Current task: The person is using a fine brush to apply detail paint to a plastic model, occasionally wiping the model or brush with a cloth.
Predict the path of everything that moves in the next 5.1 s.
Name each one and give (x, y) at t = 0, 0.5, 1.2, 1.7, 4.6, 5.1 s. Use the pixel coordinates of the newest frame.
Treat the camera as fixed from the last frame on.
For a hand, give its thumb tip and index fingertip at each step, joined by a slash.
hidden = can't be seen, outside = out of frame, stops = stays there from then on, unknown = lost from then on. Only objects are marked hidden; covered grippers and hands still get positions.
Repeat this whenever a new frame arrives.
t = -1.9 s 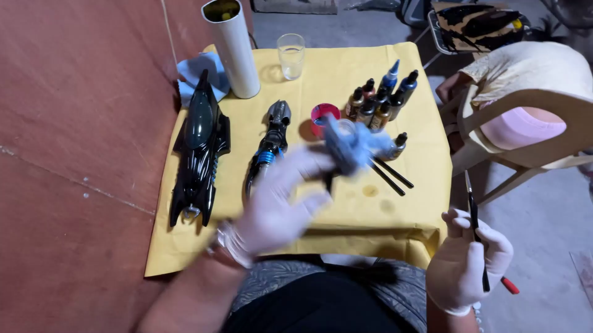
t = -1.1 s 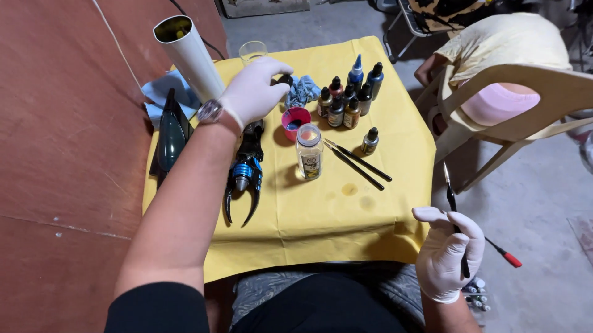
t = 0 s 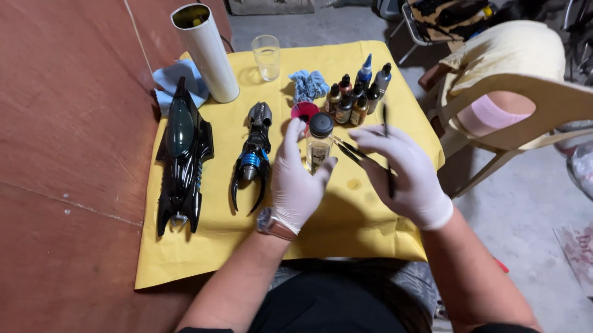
black bottle cap: (322, 124) (328, 131) (351, 122) (366, 121) hidden hidden
clear plastic bottle: (319, 151) (320, 152) (337, 149) (350, 157) hidden hidden
fine black paintbrush: (387, 148) (324, 107) (353, 83) (385, 93) (359, 168) (352, 169)
left hand: (333, 162)/(295, 120) (339, 155)/(319, 121) (354, 148)/(337, 114) (360, 161)/(360, 127) unknown
right hand: (357, 157)/(359, 142) (321, 138)/(306, 128) (339, 139)/(352, 117) (364, 144)/(353, 106) (369, 197)/(354, 188) (359, 197)/(348, 191)

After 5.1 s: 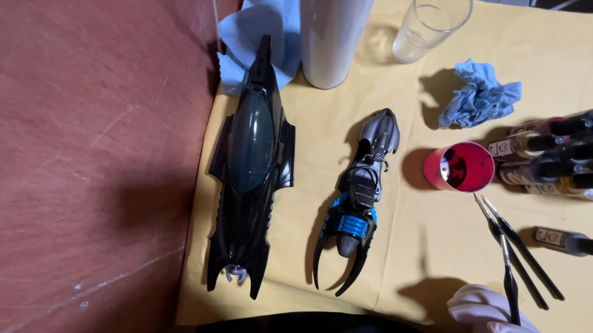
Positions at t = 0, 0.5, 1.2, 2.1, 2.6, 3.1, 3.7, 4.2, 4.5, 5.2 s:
fine black paintbrush: (511, 291) (514, 306) outside (507, 324) (507, 323) (510, 326) stops
small black, silver and blue model vehicle: (361, 192) (361, 192) (361, 192) (365, 208) (365, 212) (359, 209) (366, 215) (365, 209) (363, 205) (354, 202)
right hand: outside/(497, 332) outside/(489, 332) outside outside outside/(479, 331) outside stops

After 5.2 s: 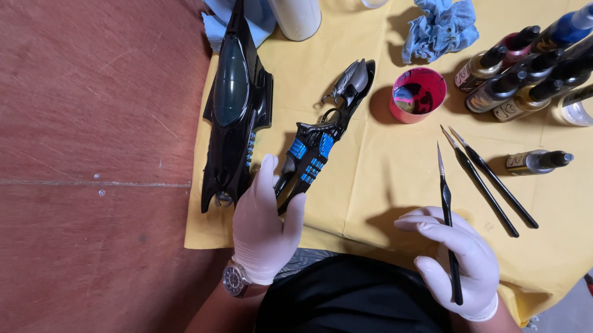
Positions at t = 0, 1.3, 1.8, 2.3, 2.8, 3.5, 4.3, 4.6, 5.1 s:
fine black paintbrush: (448, 222) (447, 221) (450, 221) (521, 286) outside outside outside outside outside
small black, silver and blue model vehicle: (325, 134) (324, 133) (336, 142) (332, 133) (328, 135) (335, 128) (350, 192) (354, 169) (353, 151)
small grey paint bottle with black cap: (536, 163) (536, 163) (536, 163) (536, 163) (536, 163) (552, 187) (584, 211) (574, 225) (557, 267)
left hand: (297, 196)/(269, 158) (299, 196)/(270, 157) (319, 206)/(285, 168) (333, 220)/(309, 187) (350, 202)/(344, 188) (325, 134)/(306, 142) (344, 201)/(331, 195) (352, 167)/(348, 166) (360, 214)/(360, 199)
right hand: (421, 258)/(423, 229) (420, 257)/(422, 227) (427, 260)/(423, 228) (491, 291)/(489, 275) (555, 168)/(573, 148) (570, 185)/(579, 176) outside outside (589, 285)/outside

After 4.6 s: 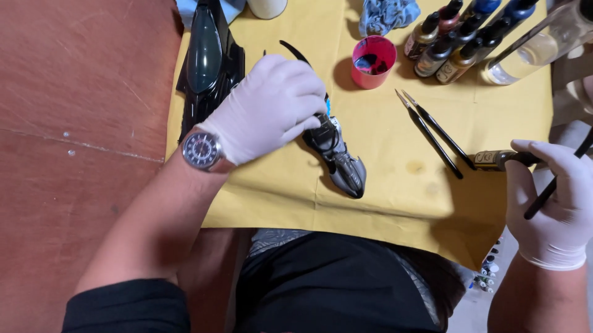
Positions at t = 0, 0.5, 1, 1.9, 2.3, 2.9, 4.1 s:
fine black paintbrush: (567, 172) (547, 245) (435, 216) (440, 216) (452, 217) (440, 207) (439, 201)
small black, silver and blue model vehicle: (322, 130) (319, 116) stops
small grey paint bottle with black cap: (500, 160) (488, 194) (384, 234) (385, 240) (388, 240) (389, 230) (383, 227)
left hand: (319, 115)/(315, 115) (326, 142)/(326, 132) (378, 247)/(382, 211) (387, 256)/(390, 230) (389, 250)/(392, 232) (387, 241)/(390, 218) (385, 237)/(387, 213)
right hand: (519, 158)/(527, 148) (511, 198)/(533, 182) (400, 255)/(409, 220) (416, 254)/(417, 232) (417, 260)/(412, 230) (414, 240)/(411, 219) (405, 237)/(403, 217)

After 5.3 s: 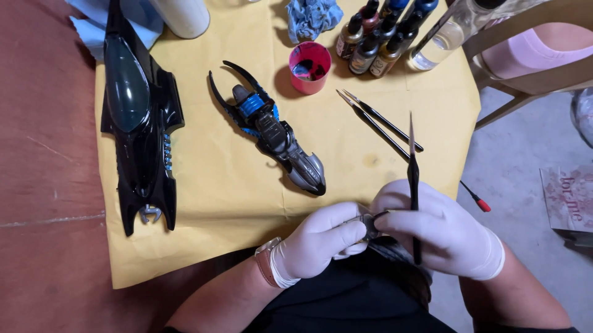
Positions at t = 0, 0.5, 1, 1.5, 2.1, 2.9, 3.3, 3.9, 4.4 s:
fine black paintbrush: (414, 190) (416, 186) (421, 227) (403, 206) (366, 37) (492, 93) outside outside (362, 69)
small grey paint bottle with black cap: (361, 228) (362, 226) (356, 250) (348, 241) (301, 242) (249, 208) (254, 198) (250, 194) (240, 194)
pink plastic cup: (309, 67) (309, 67) (309, 67) (309, 67) (309, 67) (387, 96) (500, 74) (549, 47) (346, 118)
left hand: (366, 225)/(373, 228) (367, 235)/(367, 217) (357, 236)/(368, 260) (352, 240)/(351, 246) (288, 252)/(315, 237) (241, 218)/(266, 196) (252, 206)/(269, 186) (248, 203)/(262, 184) (233, 203)/(254, 189)
right hand: (391, 239)/(377, 216) (391, 235)/(381, 204) (390, 259)/(376, 247) (391, 246)/(365, 244) (321, 100)/(340, 75) (377, 119)/(406, 112) (464, 98)/(549, 107) (473, 83)/(569, 47) (345, 152)/(328, 94)

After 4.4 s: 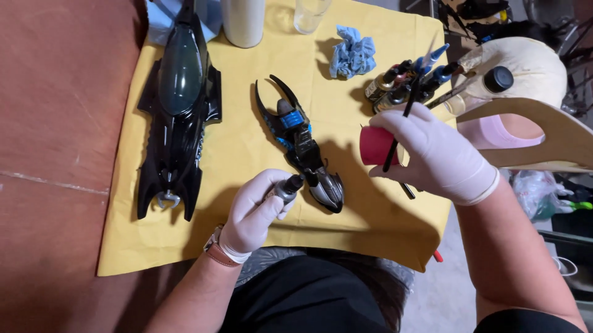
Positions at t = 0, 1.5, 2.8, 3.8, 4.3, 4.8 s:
fine black paintbrush: (408, 109) (444, 203) (498, 214) (443, 230) (415, 240) (420, 227)
small grey paint bottle with black cap: (285, 191) (359, 207) (360, 276) (367, 239) (384, 257) (377, 256)
left hand: (281, 198)/(296, 189) (367, 220)/(365, 189) (398, 266)/(397, 251) (377, 258)/(378, 225) (391, 265)/(378, 245) (383, 265)/(372, 247)
right hand: (374, 174)/(375, 122) (415, 231)/(411, 206) (486, 273)/(460, 206) (426, 261)/(410, 234) (399, 266)/(398, 259) (396, 275)/(389, 238)

